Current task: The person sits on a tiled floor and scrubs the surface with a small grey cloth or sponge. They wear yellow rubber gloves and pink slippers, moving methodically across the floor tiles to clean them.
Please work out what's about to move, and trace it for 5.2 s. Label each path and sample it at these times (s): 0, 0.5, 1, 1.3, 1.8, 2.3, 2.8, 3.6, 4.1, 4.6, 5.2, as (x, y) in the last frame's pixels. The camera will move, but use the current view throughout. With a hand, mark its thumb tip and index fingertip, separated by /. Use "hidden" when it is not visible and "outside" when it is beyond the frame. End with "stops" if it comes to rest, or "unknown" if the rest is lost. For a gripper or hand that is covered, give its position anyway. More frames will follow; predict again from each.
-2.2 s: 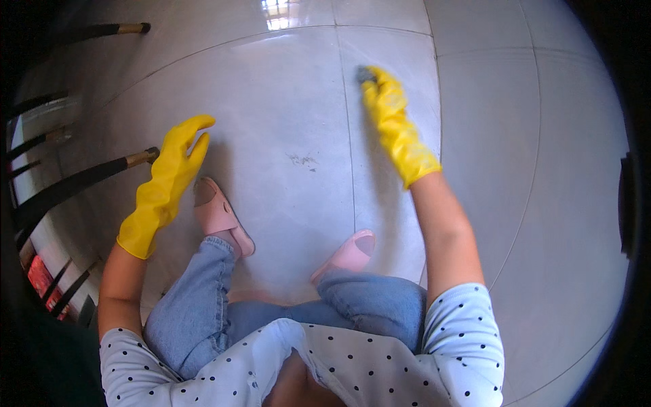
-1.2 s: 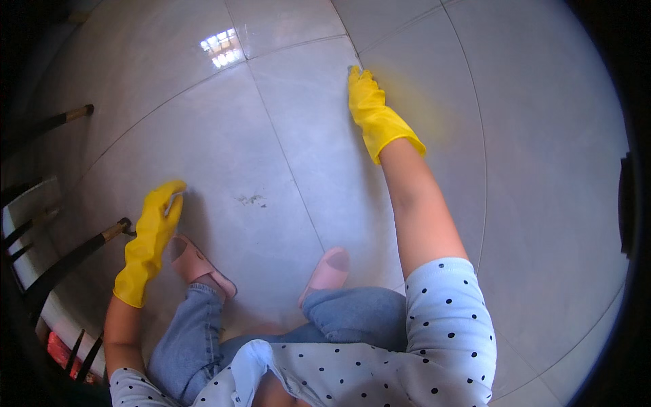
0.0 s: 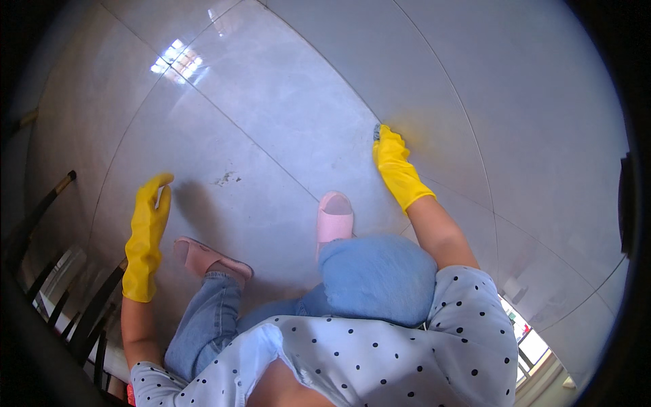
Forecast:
small grey cloth: (377, 133) (358, 115) (371, 135) (390, 155) (414, 182) (258, 172) (272, 152) (217, 91) (230, 165) (233, 167) (238, 165)
left hand: (168, 190)/(169, 176) (166, 194)/(165, 180) (168, 189)/(169, 175) (170, 191)/(171, 178) (171, 183)/(174, 170) (171, 187)/(173, 173) (165, 219)/(163, 207) (170, 218)/(166, 208) (171, 212)/(167, 201) (177, 217)/(173, 206) (195, 213)/(193, 204)
right hand: (373, 135)/(378, 130) (351, 126)/(355, 117) (363, 144)/(367, 131) (316, 158)/(314, 148) (407, 180)/(413, 171) (266, 185)/(266, 178) (271, 162)/(272, 150) (220, 97)/(212, 92) (226, 165)/(224, 161) (237, 162)/(229, 158) (241, 177)/(232, 157)

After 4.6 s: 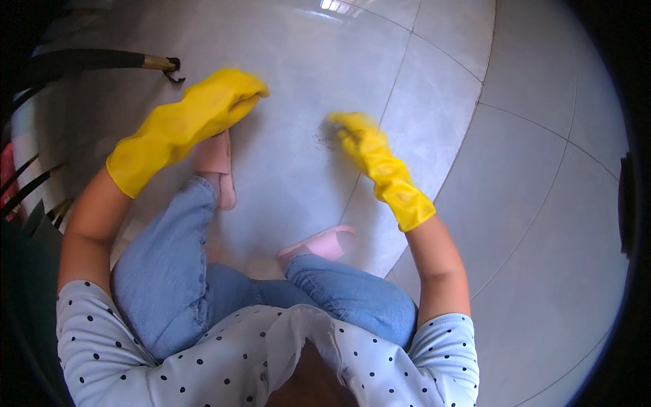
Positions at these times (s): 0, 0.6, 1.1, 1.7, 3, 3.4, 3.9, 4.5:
small grey cloth: (332, 129) (337, 135) (325, 132) (324, 130) hidden (345, 142) (306, 145) (338, 143)
left hand: (249, 100)/(260, 87) (268, 119)/(276, 111) (266, 130)/(273, 121) (267, 131)/(274, 123) (264, 133)/(271, 124) (266, 131)/(272, 123) (264, 131)/(269, 120) (259, 132)/(266, 123)
right hand: (342, 133)/(338, 120) (328, 145)/(340, 123) (328, 153)/(328, 129) (315, 138)/(323, 132) (318, 150)/(317, 140) (345, 149)/(350, 133) (309, 141)/(307, 132) (342, 148)/(341, 134)

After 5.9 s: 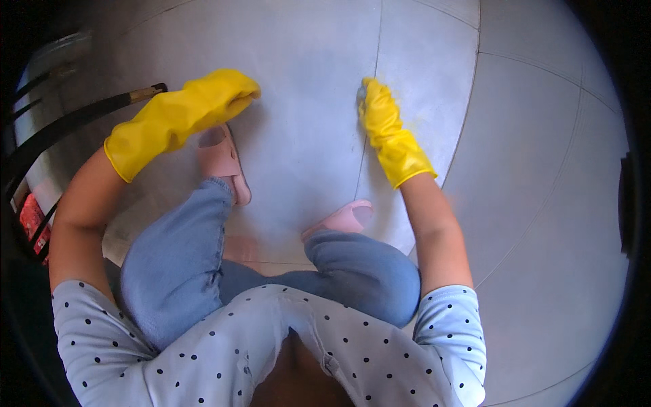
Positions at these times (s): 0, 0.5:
small grey cloth: (362, 96) (394, 202)
left hand: (246, 101)/(255, 90) (250, 156)/(259, 141)
right hand: (361, 100)/(363, 84) (398, 188)/(383, 180)

